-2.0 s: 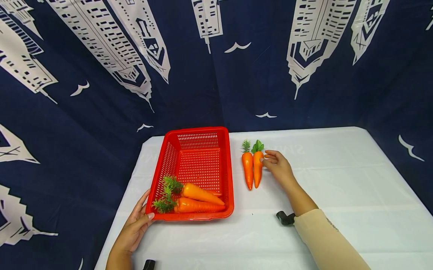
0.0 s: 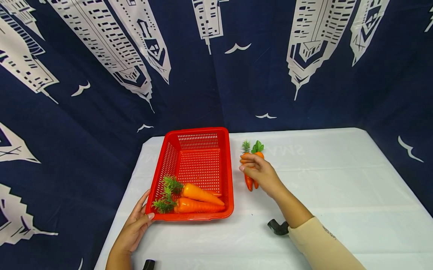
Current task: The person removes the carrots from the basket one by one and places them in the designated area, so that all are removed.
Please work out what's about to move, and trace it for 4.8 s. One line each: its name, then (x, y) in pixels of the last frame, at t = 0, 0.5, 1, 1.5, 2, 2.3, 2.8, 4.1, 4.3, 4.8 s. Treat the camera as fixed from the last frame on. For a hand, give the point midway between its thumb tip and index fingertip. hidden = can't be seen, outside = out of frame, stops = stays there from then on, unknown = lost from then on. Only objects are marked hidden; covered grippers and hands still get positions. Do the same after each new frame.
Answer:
right hand: (245, 162) (239, 165) (233, 169) (226, 175) (220, 180) (216, 183) (210, 186) (201, 188) (199, 188) (198, 191)

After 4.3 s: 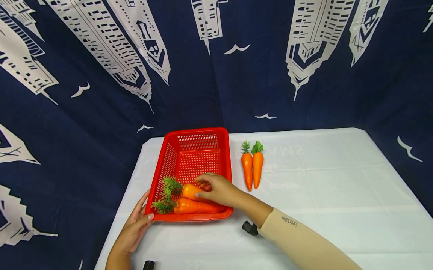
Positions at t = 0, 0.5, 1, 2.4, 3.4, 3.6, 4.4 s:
light orange toy carrot: (194, 193) (194, 193) (194, 193) (195, 192) (196, 187) (196, 186) (199, 177)
right hand: (199, 189) (198, 191) (198, 192) (199, 191) (200, 187) (200, 186) (204, 177)

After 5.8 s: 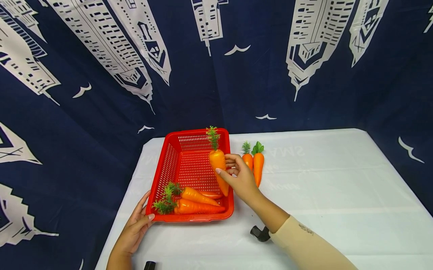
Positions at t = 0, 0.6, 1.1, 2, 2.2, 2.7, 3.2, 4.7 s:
light orange toy carrot: (219, 164) (228, 159) (239, 158) (253, 157) (255, 158) (260, 158) (266, 160) (263, 163)
right hand: (224, 163) (234, 159) (245, 156) (259, 154) (262, 155) (268, 155) (273, 157) (271, 162)

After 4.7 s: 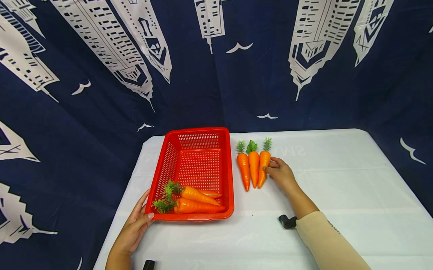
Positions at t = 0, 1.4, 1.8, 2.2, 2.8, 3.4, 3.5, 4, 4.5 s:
light orange toy carrot: (264, 163) (268, 165) (269, 165) stops
right hand: (272, 162) (276, 161) (276, 159) (269, 158) (256, 159) (243, 167) (241, 169) (232, 178) (225, 186)

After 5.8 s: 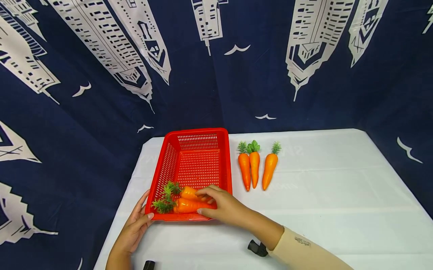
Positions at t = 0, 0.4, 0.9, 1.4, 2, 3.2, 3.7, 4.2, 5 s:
dark orange toy carrot: (191, 205) (191, 205) (191, 206) (191, 206) (191, 205) (191, 201) (193, 196) (194, 192) (207, 176)
right hand: (201, 203) (197, 203) (195, 204) (195, 205) (195, 206) (196, 201) (197, 195) (199, 192) (213, 177)

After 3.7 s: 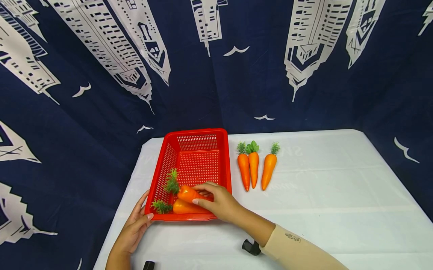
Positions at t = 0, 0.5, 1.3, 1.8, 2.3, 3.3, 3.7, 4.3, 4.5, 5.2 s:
dark orange toy carrot: (192, 197) (194, 192) (206, 176) (218, 167) (233, 161) (261, 157) (269, 158) (276, 163) stops
right hand: (197, 195) (199, 192) (213, 177) (225, 167) (240, 161) (266, 155) (274, 156) (283, 158) (283, 159) (288, 159)

